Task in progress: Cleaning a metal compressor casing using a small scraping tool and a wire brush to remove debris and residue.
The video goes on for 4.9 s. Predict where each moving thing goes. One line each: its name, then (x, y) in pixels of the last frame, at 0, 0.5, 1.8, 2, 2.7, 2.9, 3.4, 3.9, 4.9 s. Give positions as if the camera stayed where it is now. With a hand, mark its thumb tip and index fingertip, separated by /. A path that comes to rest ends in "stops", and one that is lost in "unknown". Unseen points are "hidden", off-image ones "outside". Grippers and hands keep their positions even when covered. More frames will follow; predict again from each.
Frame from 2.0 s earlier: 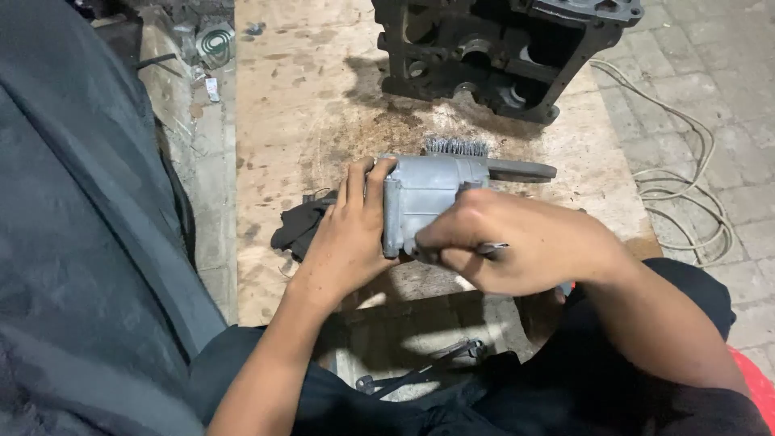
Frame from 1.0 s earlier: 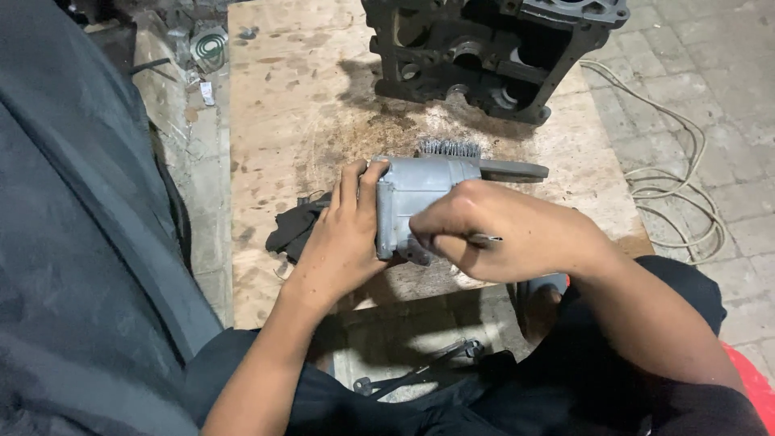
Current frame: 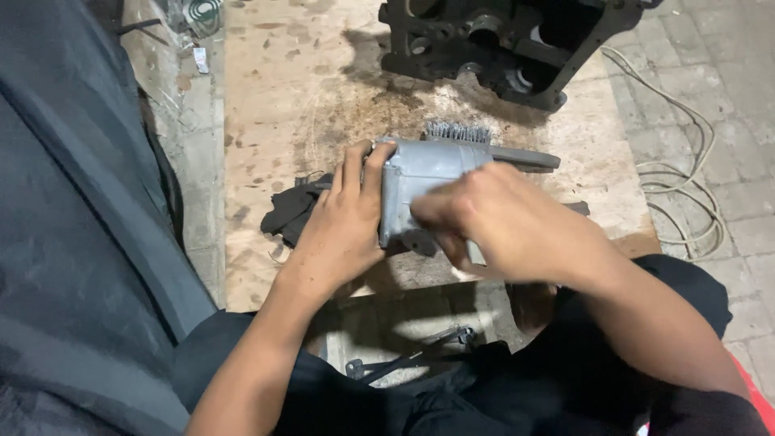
gray metal compressor casing: (426, 182) (429, 184) (433, 189) (432, 186) (432, 190) (426, 186) (408, 173) (423, 170) (430, 176)
small silver-handled wire brush: (473, 249) (495, 255) (510, 284) (501, 280) (483, 272) (483, 257) (494, 242) (478, 256) (477, 242)
left hand: (386, 232)/(387, 140) (399, 220)/(389, 138) (405, 228)/(386, 140) (408, 233)/(383, 139) (405, 230)/(384, 141) (402, 225)/(381, 140) (360, 238)/(385, 139) (350, 224)/(385, 138) (357, 222)/(387, 142)
right hand: (459, 234)/(455, 246) (464, 238)/(440, 249) (475, 264)/(467, 287) (484, 293)/(491, 298) (475, 269)/(477, 286) (464, 234)/(464, 248) (436, 213)/(430, 221) (419, 226)/(402, 239) (438, 242)/(454, 258)

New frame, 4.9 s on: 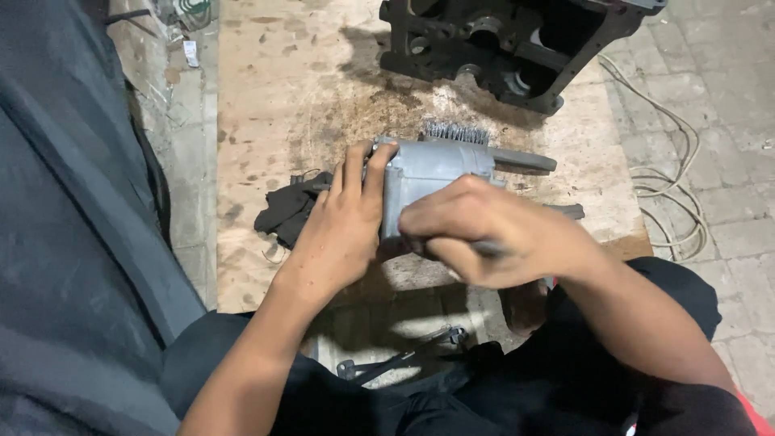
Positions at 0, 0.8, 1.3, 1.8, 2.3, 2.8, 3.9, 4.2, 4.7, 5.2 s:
gray metal compressor casing: (430, 179) (420, 181) (423, 181) (432, 190) (431, 190) (439, 192) (444, 190) (442, 188) (442, 186) (443, 193)
small silver-handled wire brush: (482, 247) (508, 217) (474, 251) (457, 287) (474, 276) (478, 283) (473, 303) (471, 300) (500, 282) (541, 259)
left hand: (354, 224)/(388, 143) (357, 220)/(386, 148) (355, 229)/(383, 145) (363, 226)/(386, 145) (379, 228)/(390, 144) (396, 235)/(393, 147) (407, 240)/(398, 143) (401, 240)/(396, 139) (401, 235)/(396, 139) (416, 241)/(394, 140)
right hand: (441, 247)/(458, 263) (453, 232)/(480, 254) (445, 240)/(430, 258) (462, 245)/(415, 228) (458, 255)/(465, 261) (460, 273)/(463, 275) (450, 271)/(461, 279) (452, 277)/(456, 277) (470, 258)/(446, 250) (516, 254)/(498, 272)

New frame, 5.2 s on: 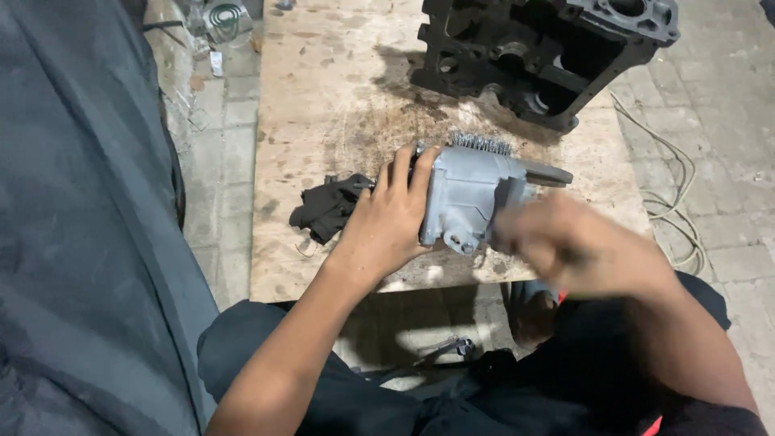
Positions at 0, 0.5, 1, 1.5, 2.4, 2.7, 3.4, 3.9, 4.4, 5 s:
small silver-handled wire brush: (564, 254) (560, 239) (532, 287) (536, 261) (542, 274) (589, 252) (599, 227) (577, 208) (536, 268) (540, 282)
left hand: (439, 242)/(430, 146) (427, 234)/(431, 145) (427, 241)/(432, 151) (420, 244)/(430, 149) (420, 243)/(428, 153) (434, 238)/(426, 140) (430, 234)/(419, 135) (465, 247)/(419, 137) (445, 243)/(419, 138) (458, 242)/(420, 138)
right hand: (541, 250)/(525, 265) (520, 204)/(485, 213) (509, 279)/(494, 296) (507, 244)/(467, 254) (503, 238)/(470, 242) (540, 239)/(552, 261) (554, 239)/(564, 214) (592, 199)/(560, 180) (502, 236)/(507, 237) (499, 250)/(504, 250)

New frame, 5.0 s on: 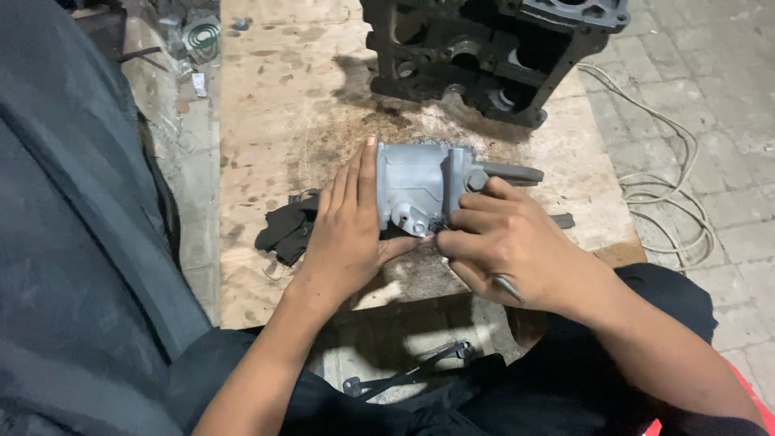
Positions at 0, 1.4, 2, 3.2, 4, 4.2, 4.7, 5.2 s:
small silver-handled wire brush: (501, 282) (513, 265) (505, 229) (475, 251) (529, 294) (474, 253) (552, 306) (533, 293)
left hand: (426, 244)/(369, 143) (425, 247)/(369, 144) (425, 251)/(370, 146) (411, 249)/(368, 148) (413, 249)/(368, 149) (411, 250)/(374, 150) (410, 250)/(369, 150) (428, 254)/(369, 149)
right hand: (459, 252)/(462, 253) (468, 225)/(478, 241) (476, 239)/(480, 218) (503, 282)/(511, 284) (497, 274)/(492, 284) (498, 277)/(506, 280) (497, 281)/(504, 275) (482, 270)/(503, 279)

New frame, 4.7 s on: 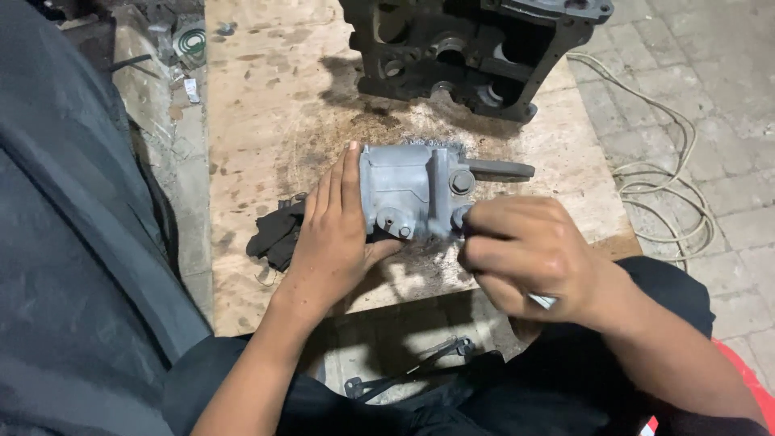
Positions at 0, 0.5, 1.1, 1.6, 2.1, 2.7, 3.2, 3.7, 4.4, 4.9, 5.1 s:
small silver-handled wire brush: (535, 298) (517, 285) (507, 311) (443, 233) (539, 305) (433, 235) (453, 243) (437, 259) (469, 268) (496, 317) (439, 239)
left hand: (399, 246)/(352, 148) (417, 250)/(352, 146) (403, 257)/(363, 162) (400, 258)/(363, 163) (399, 253)/(362, 156) (393, 252)/(365, 159) (395, 247)/(362, 162) (395, 253)/(366, 162) (400, 247)/(365, 161) (401, 250)/(370, 162) (383, 254)/(386, 174)
right hand: (480, 274)/(488, 268) (466, 264)/(488, 273) (466, 280)/(480, 285) (455, 258)/(466, 259) (472, 276)/(499, 282) (454, 266)/(465, 266) (471, 281)/(487, 281) (458, 312)/(440, 283) (454, 267)/(429, 239) (461, 298)/(478, 292) (457, 267)/(463, 264)

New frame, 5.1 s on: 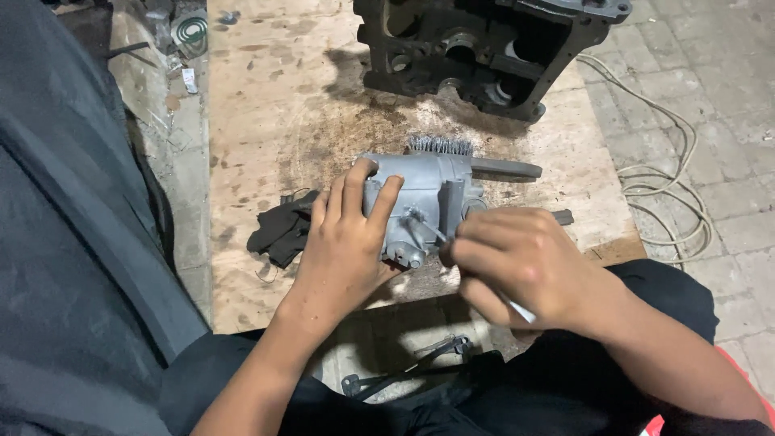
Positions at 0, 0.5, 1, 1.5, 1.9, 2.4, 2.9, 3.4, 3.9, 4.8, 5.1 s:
small silver-handled wire brush: (451, 245) (533, 347) (457, 266) (562, 248) (505, 190) (581, 246) (534, 181) (486, 169) (482, 189) (498, 197) (500, 198)
left hand: (388, 256)/(395, 176) (386, 261)/(394, 176) (386, 254)/(399, 175) (384, 246)/(393, 165) (391, 251)/(401, 171) (379, 241)/(401, 172) (390, 255)/(401, 173) (408, 249)/(395, 167) (425, 250)/(394, 167) (404, 250)/(398, 169) (409, 255)/(400, 171)
right hand: (468, 274)/(475, 272) (482, 334)/(491, 331) (484, 291)/(483, 283) (525, 228)/(490, 217) (546, 197)/(515, 187) (542, 231)/(518, 245) (510, 185)/(498, 141) (511, 202)/(480, 178) (495, 202)/(484, 181) (521, 215)/(503, 195) (483, 220)/(501, 212)

